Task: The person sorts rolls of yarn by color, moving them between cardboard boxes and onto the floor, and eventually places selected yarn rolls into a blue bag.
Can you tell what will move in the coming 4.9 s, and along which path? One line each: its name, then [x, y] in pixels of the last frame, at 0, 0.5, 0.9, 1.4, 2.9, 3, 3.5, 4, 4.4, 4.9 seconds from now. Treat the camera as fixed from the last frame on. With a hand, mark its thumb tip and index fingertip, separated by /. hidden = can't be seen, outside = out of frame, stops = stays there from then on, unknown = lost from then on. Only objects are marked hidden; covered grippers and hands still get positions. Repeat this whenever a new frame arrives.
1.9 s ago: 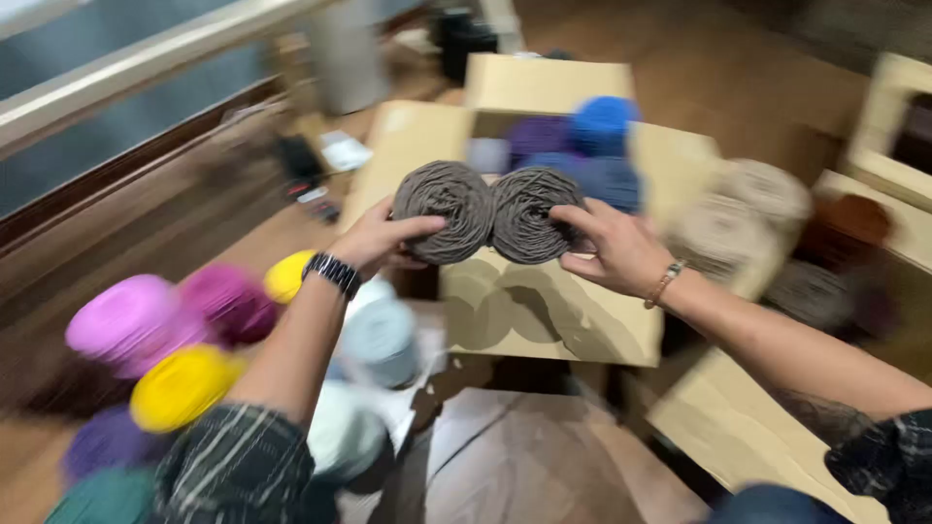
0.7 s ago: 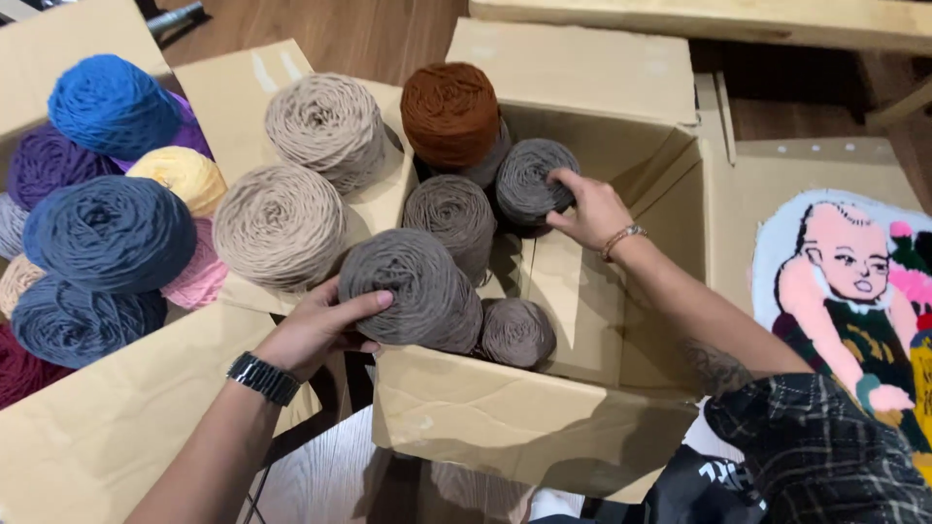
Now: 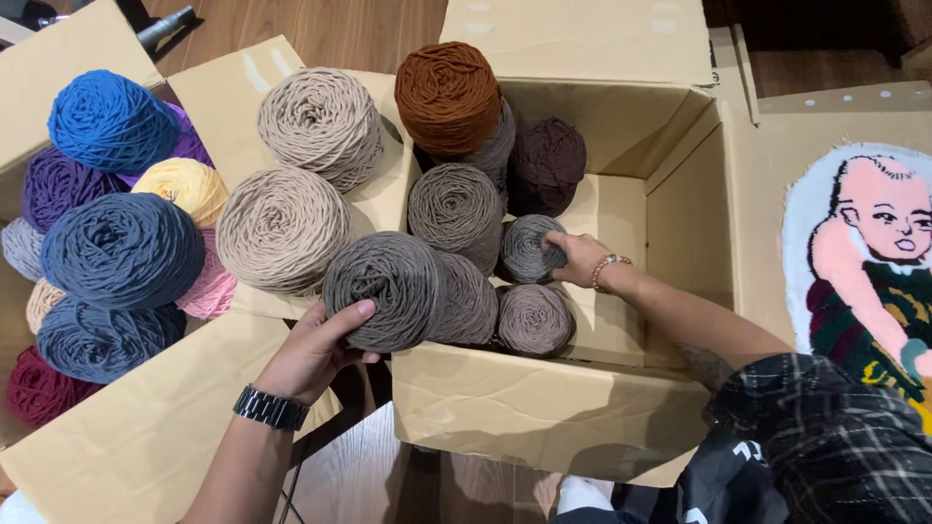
gray yarn roll: [384, 291] [432, 275] [563, 233] [537, 233] stops
dark maroon-brown yarn roll: [548, 160] [548, 160] [548, 160] [548, 160] [548, 160] [548, 160] [548, 160] [548, 160] [546, 155] [570, 162]
left hand: [371, 303]/[373, 299] [421, 288]/[413, 271] [538, 279]/[478, 255] [386, 281]/[391, 279] [417, 296]/[418, 292] [417, 296]/[418, 292] [419, 296]/[420, 293] [415, 300]/[419, 295] stops
right hand: [552, 276]/[546, 249] [565, 233]/[556, 203] [562, 216]/[574, 203] [537, 228]/[555, 215] [569, 182]/[558, 214] [575, 186]/[559, 217] [571, 226]/[561, 237] [575, 161]/[599, 188] [554, 151]/[538, 161] [583, 158]/[585, 170]

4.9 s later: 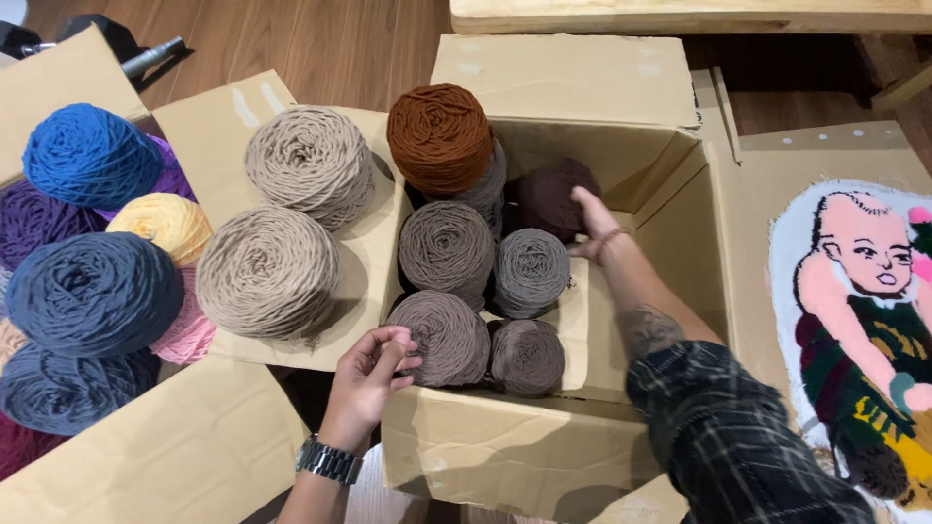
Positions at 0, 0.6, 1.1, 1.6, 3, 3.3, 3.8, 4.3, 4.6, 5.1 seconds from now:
gray yarn roll: [532, 268] [532, 268] [531, 254] [544, 192] stops
dark maroon-brown yarn roll: [558, 196] [617, 204] stops
small taupe yarn roll: [527, 357] [527, 357] [527, 357] [527, 357] [521, 279] [524, 283] hidden hidden hidden hidden
left hand: [402, 345]/[408, 332] [399, 341]/[409, 330] [397, 345]/[407, 333] [398, 346]/[407, 334] [233, 294]/[230, 326] [239, 276]/[246, 312] [116, 347]/[104, 336] outside outside outside
right hand: [570, 194]/[572, 204] [631, 243]/[623, 257] [515, 301]/[556, 260] [538, 242]/[539, 241] [527, 277]/[551, 271] [550, 269]/[555, 263] [374, 223]/[359, 215] outside outside outside

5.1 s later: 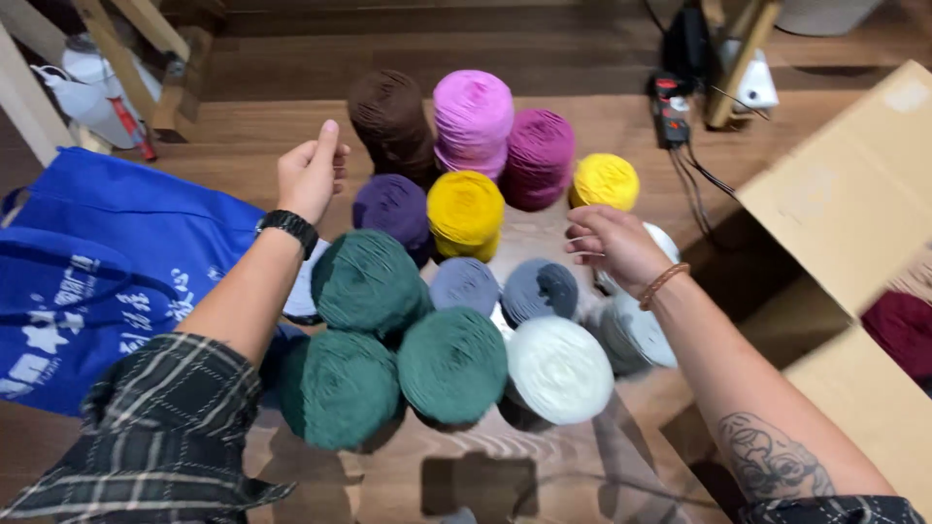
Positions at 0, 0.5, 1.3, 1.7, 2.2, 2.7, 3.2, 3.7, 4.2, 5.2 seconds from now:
dark brown yarn roll: [386, 108] [386, 108] [405, 102] [389, 11] outside hidden hidden outside outside outside
dark brown yarn roll: [403, 157] [403, 157] [410, 155] [382, 79] [887, 138] outside outside outside outside outside
left hand: [335, 128]/[345, 153] [364, 118]/[386, 154] [384, 141]/[409, 151] [351, 5]/[390, 46] outside/[803, 82] outside outside outside outside outside
right hand: [574, 216]/[570, 217] [449, 111]/[456, 150] [426, 59]/[433, 118] [473, 6]/[474, 74] outside unknown

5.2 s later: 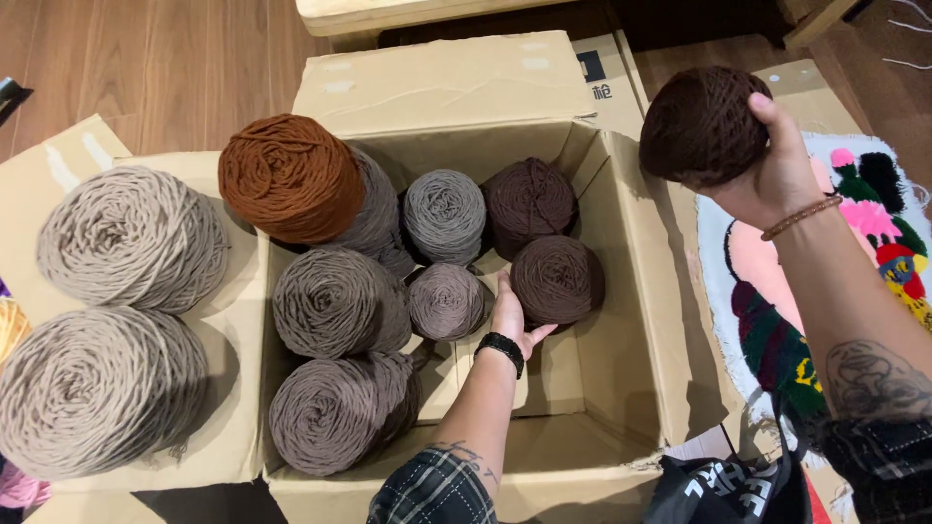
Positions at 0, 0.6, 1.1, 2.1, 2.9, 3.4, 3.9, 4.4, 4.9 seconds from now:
rust orange yarn roll: [290, 178] [290, 178] [290, 178] [290, 178] [542, 157] [550, 174] [528, 172] stops
dark brown yarn roll: [705, 125] [613, 217] [568, 258] [560, 262] stops
dark brown yarn roll: [555, 279] [539, 302] stops
beige yarn roll: [99, 392] [99, 392] [99, 392] [99, 392] [99, 392] [99, 392] [99, 392] [99, 392] [67, 395]
left hand: [497, 273]/[524, 276] [513, 224]/[511, 239] [504, 214]/[498, 228] [429, 251]/[439, 246] [367, 289]/[377, 278] [357, 306]/[371, 295] [185, 372]/[226, 348] outside outside
right hand: [753, 103]/[697, 88] [598, 258]/[622, 150] [568, 314]/[565, 204] [426, 262]/[444, 161] [542, 192]/[565, 153] [482, 232]/[504, 152] [442, 282]/[453, 247] [331, 275]/[339, 263] [31, 391]/[135, 334]

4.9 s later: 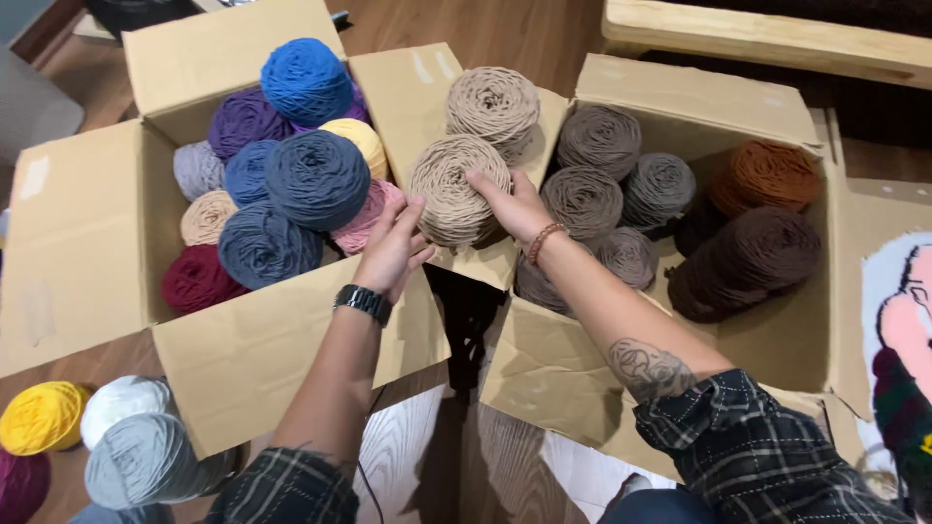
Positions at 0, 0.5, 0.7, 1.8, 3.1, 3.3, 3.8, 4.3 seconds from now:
beige yarn roll: [457, 189] [631, 211] [665, 267] [636, 312] [636, 312] hidden hidden hidden
beige yarn roll: [492, 109] [492, 109] [492, 109] [492, 109] [674, 264] [639, 299] [629, 303] [624, 317]
left hand: [423, 194]/[408, 194] [463, 198]/[475, 194] [467, 206]/[475, 207] [468, 212]/[467, 211] [479, 195]/[483, 201] [483, 197]/[485, 202] [450, 211]/[446, 217] [350, 144]/[357, 153]
right hand: [461, 172]/[486, 176] [652, 187]/[638, 195] [680, 247]/[666, 254] [612, 163]/[608, 156] [703, 258]/[682, 267] [650, 298]/[640, 296] [615, 305]/[623, 254] [606, 335]/[616, 284]

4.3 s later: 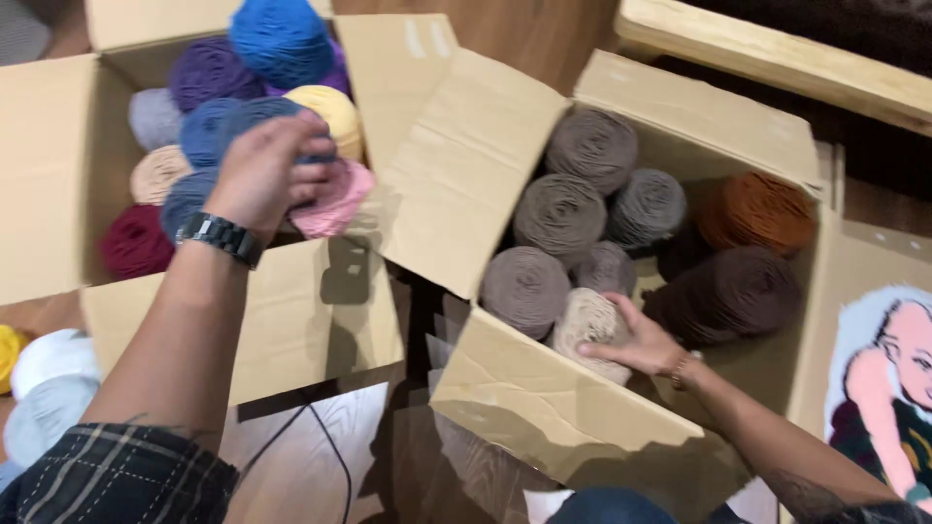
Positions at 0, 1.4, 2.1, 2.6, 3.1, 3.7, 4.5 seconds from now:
beige yarn roll: [593, 333] hidden hidden hidden [622, 323] [622, 323] hidden
slate blue yarn roll: [192, 204] [30, 121] outside outside [162, 121] [497, 219] [387, 136]
large slate blue yarn roll: [269, 128] [282, 101] [317, 108] stops
light tan yarn roll: [160, 176] [160, 176] [219, 187] [151, 159] [419, 112] [685, 310] [652, 325]
left hand: [309, 117]/[319, 127] outside/[13, 143] outside outside [73, 120]/[143, 122] [479, 180]/[482, 179] [327, 80]/[363, 104]
right hand: [571, 352]/[590, 298] [294, 75]/[340, 45] [214, 178]/[239, 153] [136, 157]/[160, 115] [466, 107]/[452, 89] [699, 302]/[711, 289] [634, 247]/[646, 203]

